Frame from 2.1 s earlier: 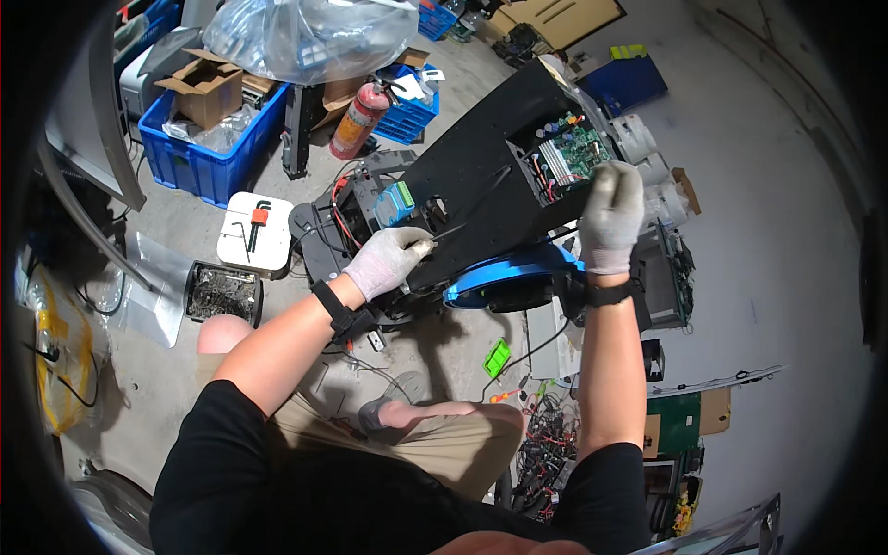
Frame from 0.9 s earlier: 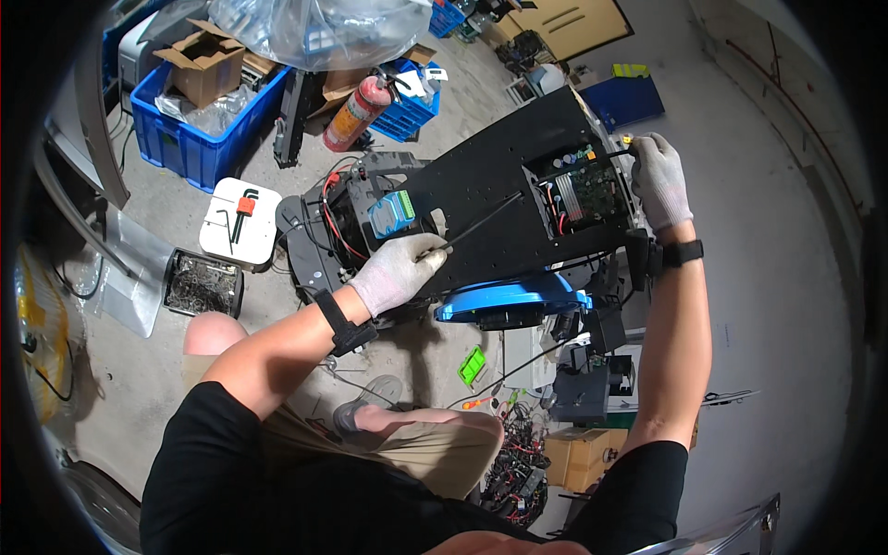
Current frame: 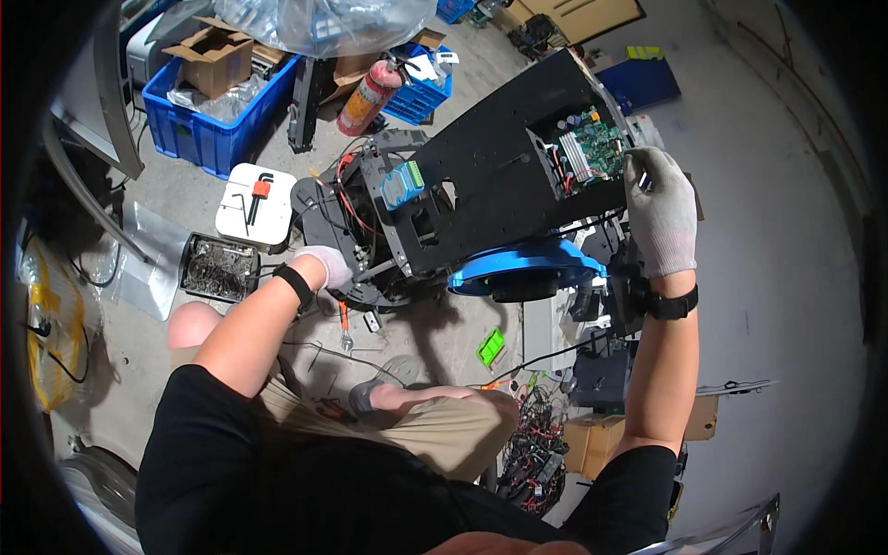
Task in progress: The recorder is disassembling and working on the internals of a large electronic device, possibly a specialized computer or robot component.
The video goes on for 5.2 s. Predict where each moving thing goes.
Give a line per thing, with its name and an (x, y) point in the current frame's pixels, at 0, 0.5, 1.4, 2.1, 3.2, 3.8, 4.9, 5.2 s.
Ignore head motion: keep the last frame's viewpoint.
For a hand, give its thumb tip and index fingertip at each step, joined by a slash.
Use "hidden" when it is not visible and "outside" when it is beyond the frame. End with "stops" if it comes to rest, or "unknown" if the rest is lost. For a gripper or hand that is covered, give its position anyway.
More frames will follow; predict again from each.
long black cable: (364, 273) (426, 274) (664, 319) (574, 504) hidden hidden hidden hidden
thin black wire: (499, 168) hidden hidden hidden (496, 166) (452, 193) hidden hidden
left hand: (342, 270)/(331, 270) (434, 257)/(428, 267) (413, 187)/(413, 166) (397, 174)/(399, 165) (483, 202)/(478, 206) (446, 197)/(436, 197) (587, 170)/(582, 157) (599, 175)/(588, 165)
right hand: (629, 161)/(633, 155) (411, 306)/(411, 284) (718, 346)/(705, 338) (639, 513)/(634, 518) (587, 344)/(586, 332) (664, 237)/(666, 220) (641, 142)/(643, 153) (641, 142)/(639, 152)

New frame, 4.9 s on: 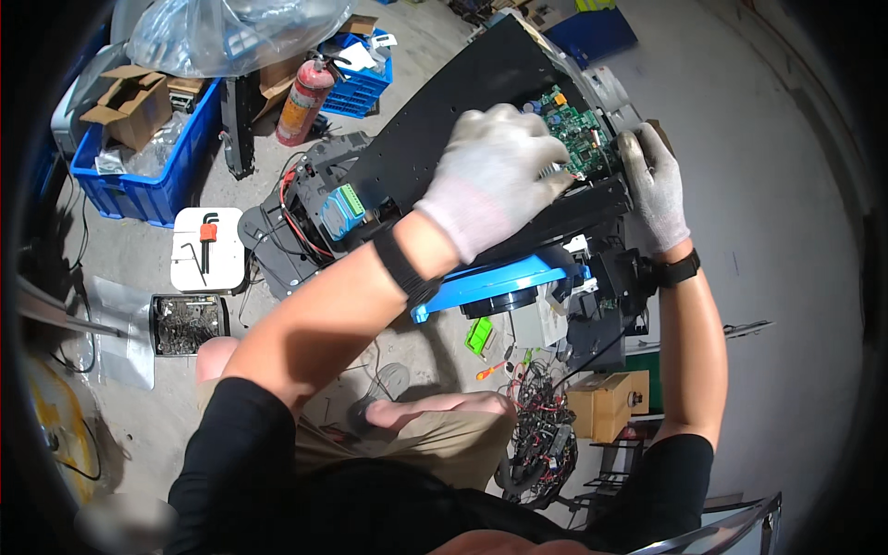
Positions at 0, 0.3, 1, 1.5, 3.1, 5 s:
left hand: (561, 180)/(553, 163) (575, 179)/(560, 167) (599, 126)/(563, 137) (540, 145)/(526, 136) (345, 164)/(344, 160) (537, 182)/(504, 175)
right hand: (625, 133)/(625, 143) (625, 133)/(621, 140) (619, 129)/(618, 139) (615, 130)/(614, 135) (647, 448)/(638, 449) (607, 113)/(607, 122)

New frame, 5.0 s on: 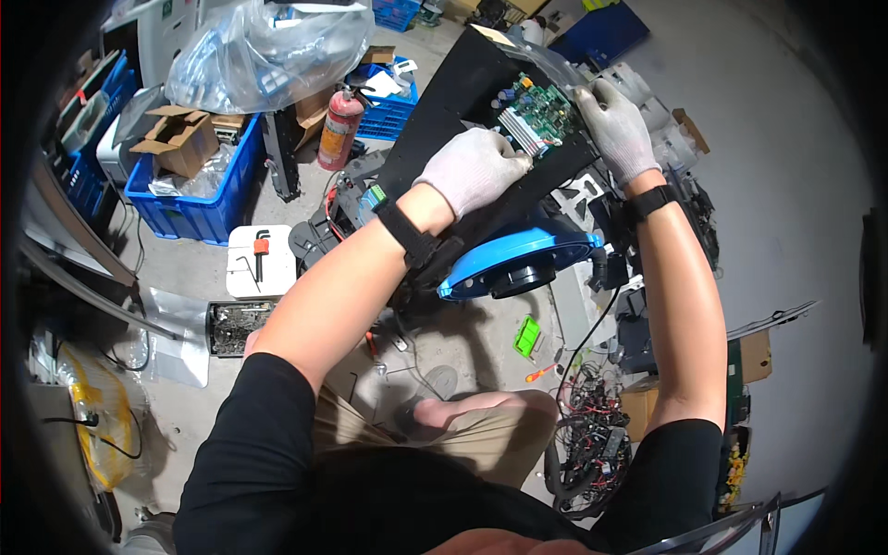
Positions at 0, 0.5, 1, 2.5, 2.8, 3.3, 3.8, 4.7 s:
blue round cover with black motor: (520, 265) (520, 265) (520, 265) (513, 261) (509, 263) (506, 263) (503, 285) (508, 295)
left hand: (527, 159)/(503, 160) (523, 154)/(500, 163) (509, 147)/(492, 158) (497, 127)/(467, 127) (493, 130)/(473, 123) (452, 98)/(439, 110) (403, 160)/(400, 162) (508, 164)/(501, 143)
right hand: (580, 89)/(589, 99) (572, 87)/(579, 87) (568, 84)/(574, 84) (576, 239)/(574, 223) (568, 229)/(565, 222) (552, 222)/(551, 215) (553, 256)/(553, 246) (559, 265)/(567, 251)

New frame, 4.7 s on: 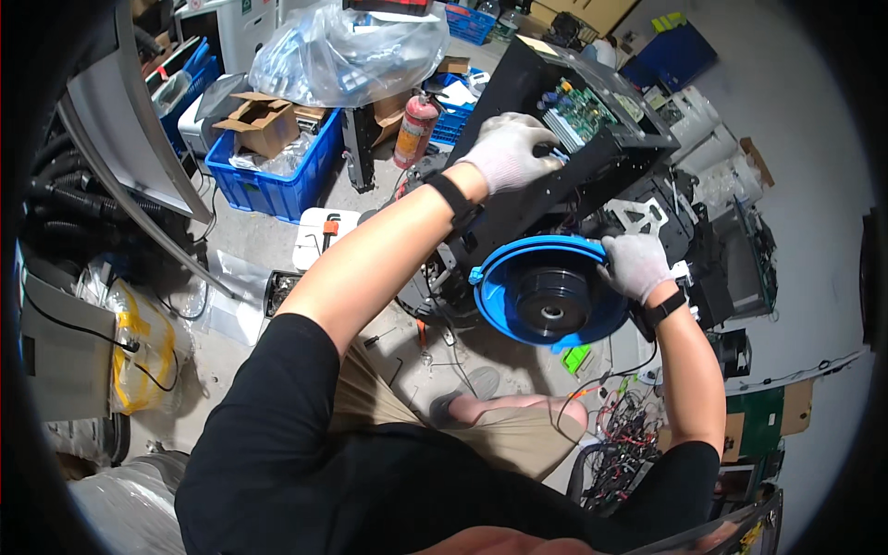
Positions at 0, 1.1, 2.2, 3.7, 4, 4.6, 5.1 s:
blue round cover with black motor: (551, 291) (554, 302) (552, 313) (544, 312) (546, 310) (540, 308) (541, 287)
left hand: (555, 163)/(550, 145) (549, 159)/(534, 147) (551, 162)/(552, 156) (552, 193)/(564, 185) (565, 181)/(565, 171) (566, 188)/(572, 182) (528, 166)/(542, 151)
right hand: (602, 267)/(611, 254) (610, 281)/(621, 273) (629, 314)/(642, 303) (620, 326)/(635, 316) (624, 319)/(638, 306) (613, 322)/(630, 309) (589, 306)/(603, 301)

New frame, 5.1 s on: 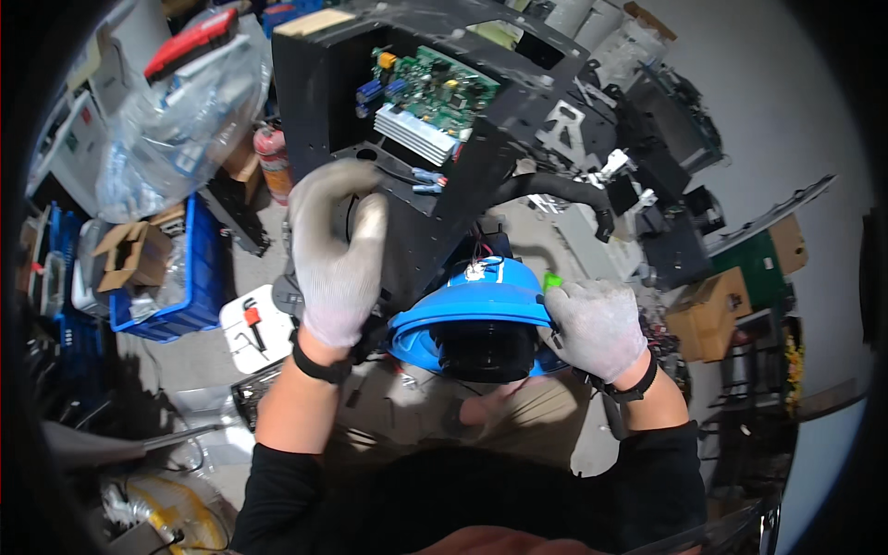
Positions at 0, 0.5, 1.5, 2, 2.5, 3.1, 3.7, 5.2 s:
blue round cover with black motor: (481, 327) (511, 323) (490, 328) (476, 322) (478, 320) (476, 322) (472, 320) (525, 357)
left hand: (387, 211)/(394, 182) (467, 228)/(455, 219) (366, 167)/(354, 152) (419, 169)/(410, 156) (459, 144)/(454, 129) (468, 137)/(464, 141) (469, 138)/(471, 141) (419, 175)/(418, 158)
right hand: (549, 320)/(564, 310) (531, 285)/(546, 271) (517, 277)/(530, 264) (552, 286)/(568, 281) (551, 301)/(569, 294) (551, 302)/(568, 291) (547, 294)/(567, 290) (595, 320)/(609, 307)

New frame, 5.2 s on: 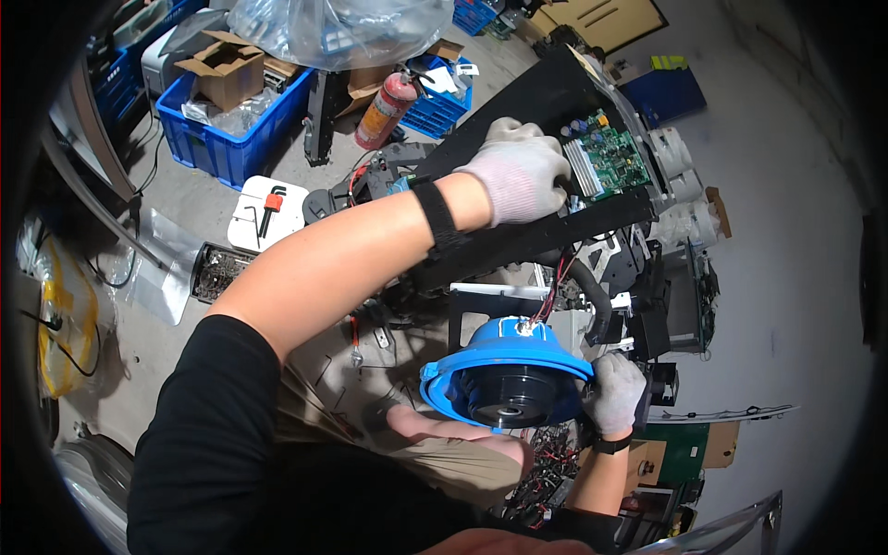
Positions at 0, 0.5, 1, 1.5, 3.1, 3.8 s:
blue round cover with black motor: (509, 377) (519, 382) (510, 339) (517, 345) (547, 342) (544, 345)
left hand: (556, 194)/(557, 185) (537, 155)/(538, 151) (556, 242)/(559, 188) (527, 215)/(540, 165) (516, 154)/(516, 134) (516, 156)/(519, 142)
right hand: (578, 378)/(597, 371) (590, 386)/(609, 383) (563, 350)/(580, 346) (548, 333)/(565, 329) (575, 306)/(589, 301) (577, 311)/(594, 305)

